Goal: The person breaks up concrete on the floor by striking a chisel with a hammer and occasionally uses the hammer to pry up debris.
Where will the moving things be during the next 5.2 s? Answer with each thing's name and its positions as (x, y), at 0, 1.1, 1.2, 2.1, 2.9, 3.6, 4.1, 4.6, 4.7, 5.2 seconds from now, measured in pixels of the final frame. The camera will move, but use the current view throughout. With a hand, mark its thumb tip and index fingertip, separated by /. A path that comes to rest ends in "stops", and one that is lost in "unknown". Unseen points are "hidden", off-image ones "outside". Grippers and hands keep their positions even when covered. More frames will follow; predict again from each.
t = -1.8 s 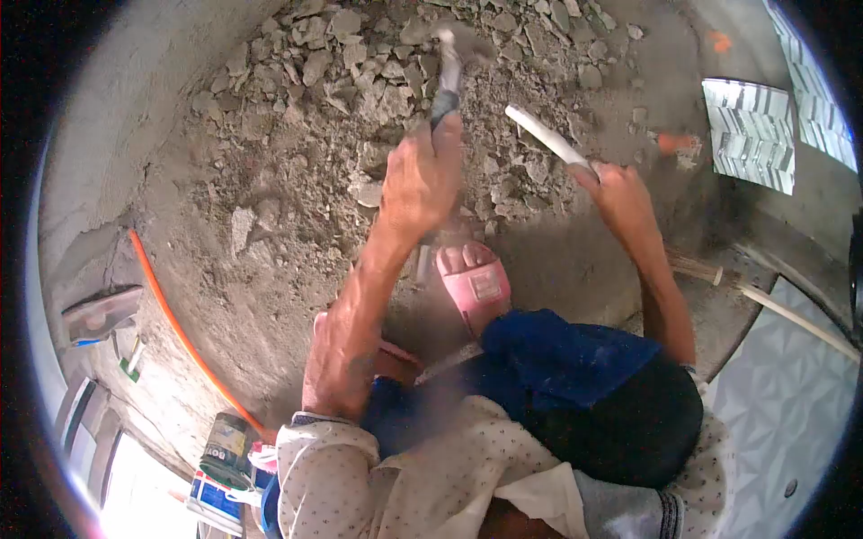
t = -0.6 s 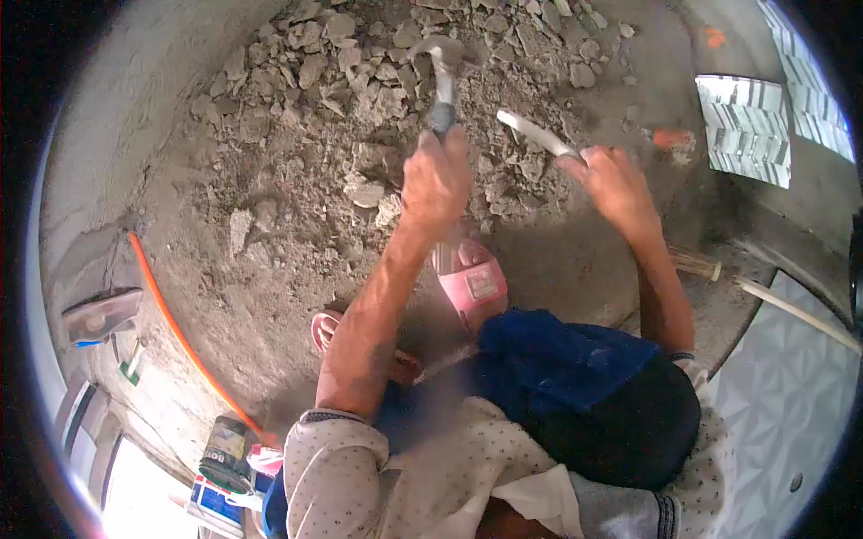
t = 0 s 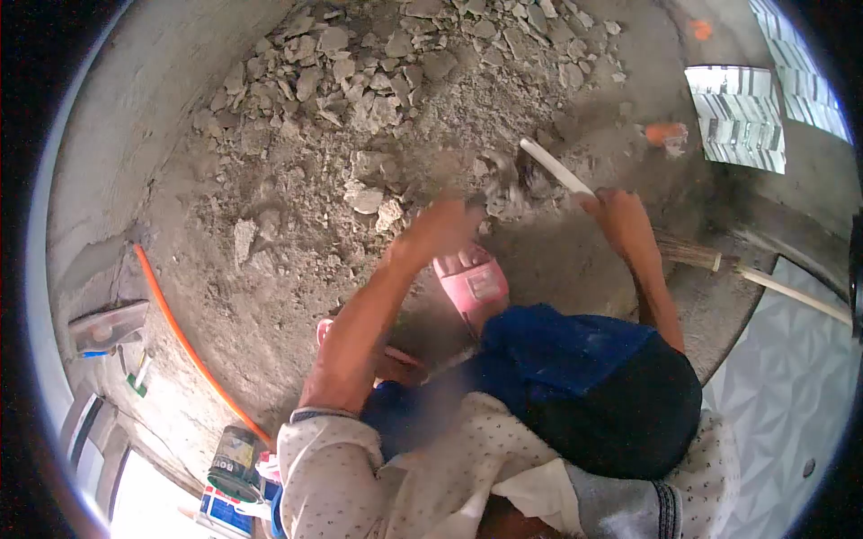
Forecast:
claw hammer with gray grip: (480, 202) (459, 151) (476, 168) (423, 163) (476, 63) (471, 99) (494, 66) (519, 77) (534, 79) (490, 88)
chisel with white pipe handle: (558, 170) (550, 149) (552, 150) (555, 73) (573, 51) (601, 71) (618, 76) (625, 74) (627, 74) (634, 73)
left hand: (488, 221)/(466, 220) (479, 174)/(469, 160) (481, 190)/(479, 176) (432, 184)/(421, 179) (496, 62)/(491, 88) (485, 102)/(472, 117) (512, 69)/(509, 95) (544, 83)/(533, 99) (550, 90)/(533, 95) (501, 96)/(496, 106)
right hand: (580, 195)/(600, 207) (579, 184)/(593, 181) (580, 186)/(598, 187) (566, 107)/(562, 120) (605, 72)/(610, 59) (629, 104)/(627, 93) (621, 95)/(632, 85) (619, 84)/(630, 70) (618, 75)/(633, 72) (652, 108)/(638, 87)

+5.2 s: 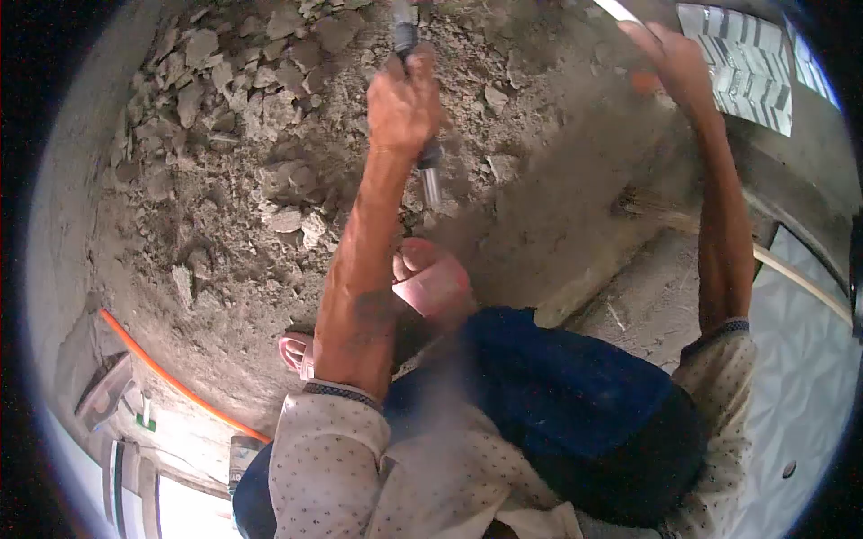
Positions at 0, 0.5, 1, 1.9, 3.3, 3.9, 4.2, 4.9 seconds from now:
claw hammer with gray grip: (407, 49) (399, 66) outside outside outside (398, 79) (392, 90) outside
chisel with white pipe handle: (618, 9) hidden hidden outside outside (647, 49) (555, 35) (613, 15)
left hand: (422, 59)/(421, 69) (409, 78)/(424, 74) outside outside/(476, 10) (488, 21)/(483, 16) (391, 103)/(392, 96) (399, 112)/(388, 134) outside/(499, 12)
right hand: (643, 56)/(624, 28) outside outside outside (614, 29)/(635, 41) (628, 70)/(620, 76) (558, 84)/(551, 98) (639, 55)/(646, 51)

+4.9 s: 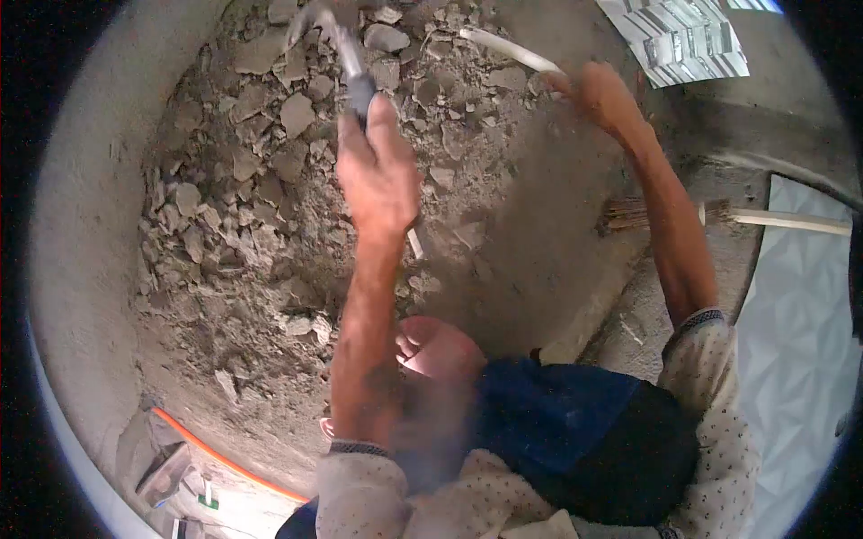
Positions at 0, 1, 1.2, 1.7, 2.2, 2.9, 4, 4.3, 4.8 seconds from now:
claw hammer with gray grip: (363, 102) (428, 81) (399, 77) (421, 82) (390, 75) (424, 81) (410, 79) (432, 81) (466, 97)
chisel with white pipe handle: (514, 51) (499, 50) (500, 49) (503, 49) (511, 51) (513, 55) (523, 57) (525, 58) (532, 61)
left hand: (381, 101)/(387, 124) (442, 89)/(424, 99) (434, 70)/(423, 91) (433, 82)/(423, 103) (414, 59)/(414, 83) (444, 79)/(431, 95) (443, 81)/(437, 102) (453, 83)/(445, 101) (475, 117)/(460, 114)
right hand: (551, 81)/(561, 71) (535, 64)/(558, 61) (541, 66)/(564, 65) (540, 57)/(561, 52) (556, 64)/(571, 61) (555, 64)/(570, 58) (565, 67)/(575, 60) (571, 70)/(578, 62) (565, 64)/(581, 55)

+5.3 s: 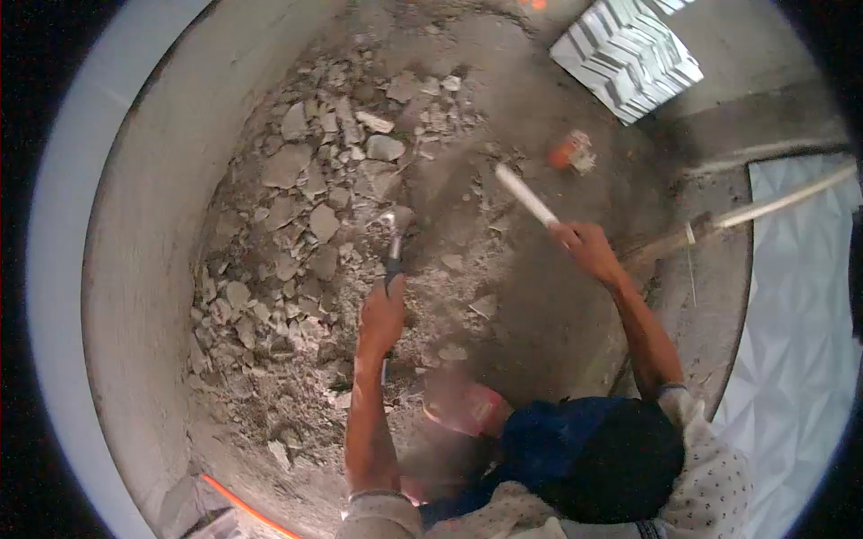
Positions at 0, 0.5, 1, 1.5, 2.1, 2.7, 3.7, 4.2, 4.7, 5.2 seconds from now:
claw hammer with gray grip: (392, 272) (383, 234) (394, 186) (423, 185) (443, 192) (383, 252) (383, 201) (419, 208) (432, 212) (421, 208)
chisel with white pipe handle: (527, 197) (489, 156) (475, 155) (476, 154) (494, 163) (484, 171) (470, 172) (483, 179) (490, 180) (502, 182)
left hand: (398, 279)/(389, 288) (396, 248)/(391, 251) (412, 187)/(410, 210) (430, 186)/(420, 206) (450, 201)/(434, 202) (395, 275)/(386, 263) (406, 201)/(398, 214) (432, 219)/(417, 223) (438, 215)/(424, 224) (439, 214)/(432, 223)
right hand: (557, 227)/(567, 236) (518, 179)/(533, 178) (503, 171)/(532, 166) (493, 161)/(524, 151) (519, 166)/(541, 157) (513, 194)/(534, 205) (504, 187)/(523, 175) (507, 189)/(547, 185) (511, 187)/(541, 177) (530, 197)/(557, 182)

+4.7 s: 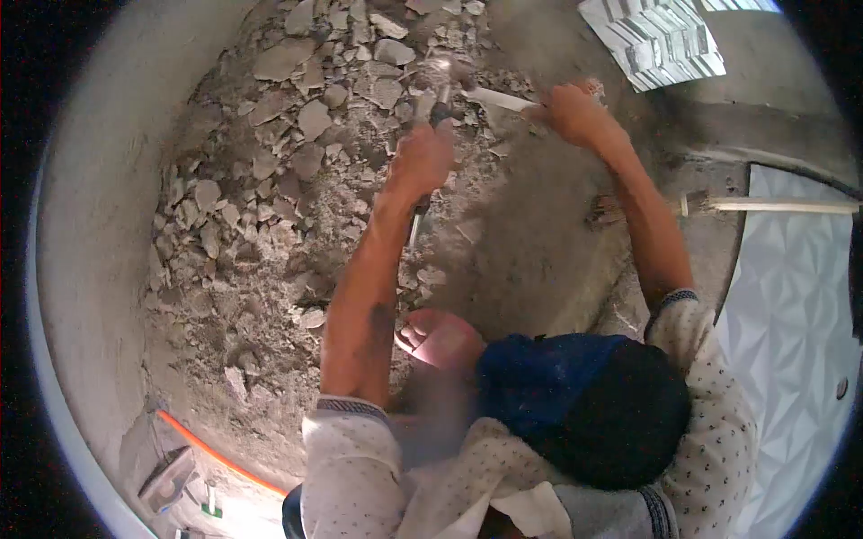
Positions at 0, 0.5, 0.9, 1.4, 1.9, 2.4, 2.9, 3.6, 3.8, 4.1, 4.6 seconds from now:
claw hammer with gray grip: (438, 119) (431, 109) (441, 111) (418, 156) (335, 228) (328, 244) (291, 243) (310, 269) (304, 270) (364, 262) (336, 262)
chisel with white pipe handle: (504, 100) (514, 105) (515, 109) (525, 121) (514, 164) (475, 181) (469, 195) (477, 197) (455, 199) (432, 196) (425, 200)
left hand: (445, 122)/(425, 132) (450, 117)/(438, 129) (471, 126)/(447, 133) (419, 179)/(413, 171) (344, 236)/(336, 247) (343, 274)/(336, 259) (303, 249)/(319, 261) (317, 282)/(326, 279) (317, 271)/(332, 285) (367, 265)/(364, 280) (355, 266)/(357, 272)
right hand: (526, 110)/(557, 108) (541, 126)/(570, 118) (547, 126)/(569, 110) (551, 154)/(573, 166) (536, 198)/(547, 199) (503, 213)/(521, 213) (492, 225)/(506, 222) (504, 231)/(519, 222) (495, 227)/(509, 210) (479, 215)/(488, 199) (457, 211)/(484, 193)

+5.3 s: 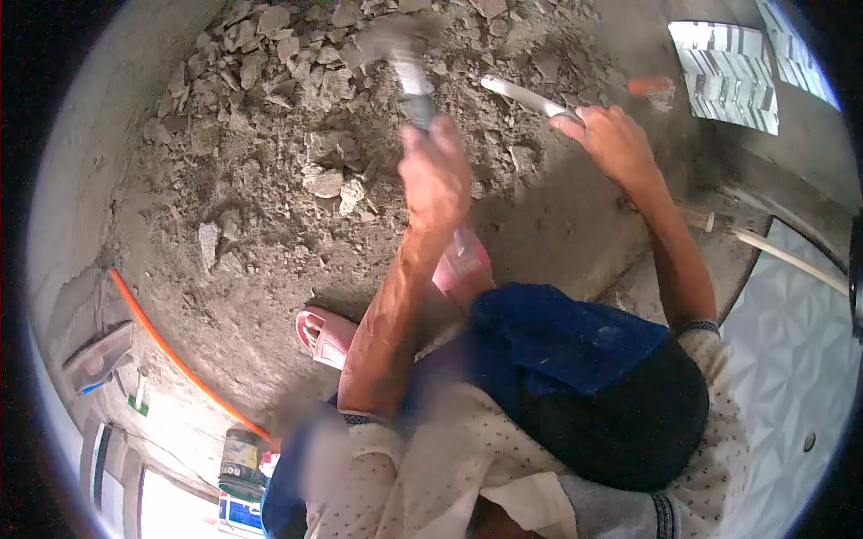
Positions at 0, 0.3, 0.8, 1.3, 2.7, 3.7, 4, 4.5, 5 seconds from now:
claw hammer with gray grip: (423, 119) (378, 88) (396, 93) (393, 107) (420, 54) (463, 98) (431, 86) (464, 109) (443, 77)
chisel with white pipe handle: (529, 98) (537, 105) (550, 116) (574, 93) (535, 87) (537, 84) (539, 85) (539, 87) (549, 93)
left hand: (435, 123)/(431, 137) (404, 89)/(411, 124) (424, 91)/(423, 114) (414, 103)/(407, 135) (452, 61)/(439, 89) (471, 94)/(446, 110) (466, 89)/(449, 114) (470, 119)/(447, 125) (469, 90)/(453, 97)
right hand: (560, 127)/(589, 129) (571, 133)/(595, 131) (583, 143)/(606, 150) (605, 134)/(614, 143) (565, 121)/(584, 124) (583, 115)/(578, 105) (573, 118)/(593, 113) (570, 104)/(595, 104) (582, 120)/(607, 122)

